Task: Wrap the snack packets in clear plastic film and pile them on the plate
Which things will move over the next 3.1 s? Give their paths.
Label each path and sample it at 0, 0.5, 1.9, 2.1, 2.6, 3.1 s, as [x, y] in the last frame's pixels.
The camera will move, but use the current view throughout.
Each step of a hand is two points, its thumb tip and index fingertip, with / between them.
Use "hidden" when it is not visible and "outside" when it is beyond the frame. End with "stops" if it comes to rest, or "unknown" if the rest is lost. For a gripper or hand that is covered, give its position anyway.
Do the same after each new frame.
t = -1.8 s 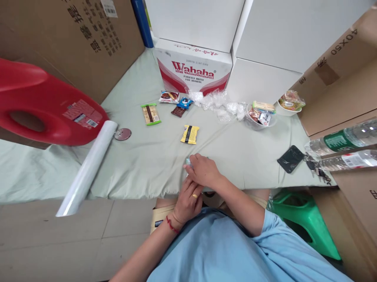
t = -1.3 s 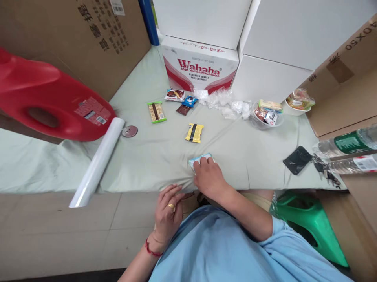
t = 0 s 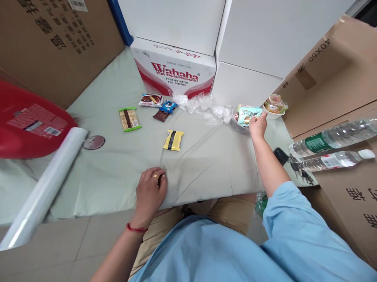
mint green snack packet: [234, 138] [249, 119] [281, 104] [279, 100] [279, 100] [276, 102]
clear plastic bowl of snacks: [242, 123] [240, 127] [269, 109] [268, 105] [268, 107] [265, 108]

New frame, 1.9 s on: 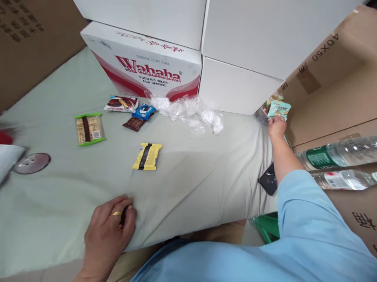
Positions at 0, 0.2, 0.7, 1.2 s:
right hand: [269, 120]/[269, 121] [269, 115]/[269, 116] [267, 122]/[271, 115] [225, 126]/[221, 123]

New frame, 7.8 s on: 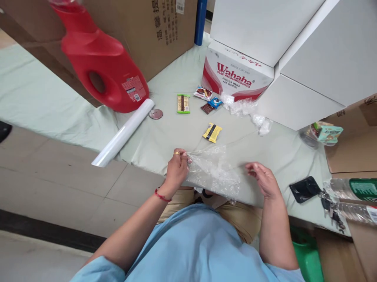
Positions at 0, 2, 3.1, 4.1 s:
clear plastic film sheet: [213, 170] [250, 169] [220, 154] [221, 152]
left hand: [185, 152]/[186, 155] [243, 172]/[244, 170] [194, 147]/[196, 152] [203, 160]/[204, 146]

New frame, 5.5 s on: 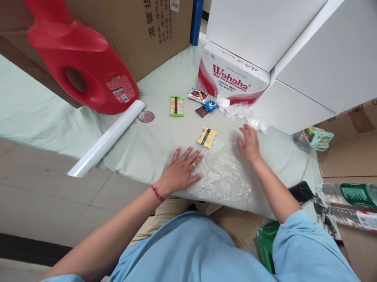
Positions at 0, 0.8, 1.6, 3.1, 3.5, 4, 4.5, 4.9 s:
clear plastic film sheet: [225, 172] [219, 177] [222, 174] [218, 171] stops
yellow snack packet: [207, 137] [210, 137] [225, 166] [221, 166] stops
dark brown snack packet: [202, 111] [202, 111] [202, 111] [202, 111] [204, 111] [251, 152] [219, 134] [213, 129]
right hand: [239, 138]/[239, 129] [216, 139]/[206, 132] [228, 157]/[232, 167] [200, 124]/[203, 116] [203, 113]/[204, 113] [258, 148]/[262, 155] [229, 133]/[232, 132] [219, 175]/[216, 161]

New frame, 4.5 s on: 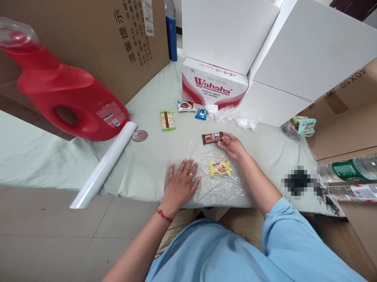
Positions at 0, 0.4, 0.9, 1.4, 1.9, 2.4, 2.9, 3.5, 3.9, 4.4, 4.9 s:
clear plastic film sheet: [217, 174] [217, 174] [217, 174] [217, 174] [217, 174] [217, 174] [217, 174] [217, 174] [218, 173] [218, 160] [211, 160]
yellow snack packet: [220, 168] [218, 168] [224, 139] [203, 127] stops
white and red snack packet: [187, 106] [187, 106] [187, 106] [187, 106] [186, 104] [220, 167] [214, 167] [219, 167] [220, 166] [220, 166] [213, 165]
left hand: [198, 178]/[198, 165] [199, 179]/[199, 165] [200, 181]/[199, 165] [200, 180]/[199, 166] [200, 180]/[199, 166] [198, 179]/[199, 166] [198, 180]/[199, 166] [194, 178]/[197, 165] [197, 198]/[203, 185] [197, 168]/[195, 171] [192, 151]/[190, 154]
right hand: [221, 136]/[224, 134] [219, 177]/[214, 165] [224, 145]/[220, 137] [199, 128]/[197, 117] [190, 108]/[188, 101] [222, 159]/[218, 161] [219, 172]/[211, 160] [230, 178]/[226, 166] [241, 197]/[239, 184] [242, 165]/[238, 166] [223, 162]/[215, 160]

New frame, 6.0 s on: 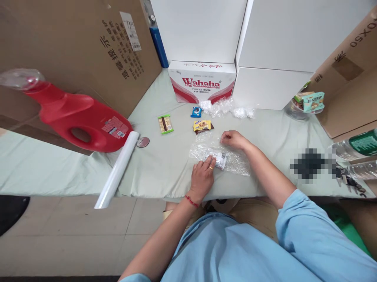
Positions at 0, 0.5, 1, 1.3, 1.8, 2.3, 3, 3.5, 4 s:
clear plastic film sheet: [219, 156] [204, 154] [210, 156] [212, 156] [217, 156] [220, 160] [199, 157] [215, 146] [275, 116]
white and red snack packet: [217, 160] [209, 159] [210, 158] [211, 157] [213, 160] [216, 158] [201, 157] [217, 146] [275, 115]
left hand: [208, 169]/[215, 159] [206, 170]/[214, 162] [203, 159]/[188, 152] [206, 153]/[190, 144] [210, 159]/[213, 157] [213, 173]/[218, 159] [207, 178]/[214, 171] [208, 180]/[213, 178] [209, 179]/[213, 176]
right hand: [221, 141]/[222, 141] [215, 164]/[207, 161] [212, 166]/[205, 164] [213, 166]/[207, 167] [213, 167]/[207, 168] [235, 164]/[236, 162] [195, 159]/[202, 151] [217, 150]/[216, 143] [281, 114]/[282, 111]

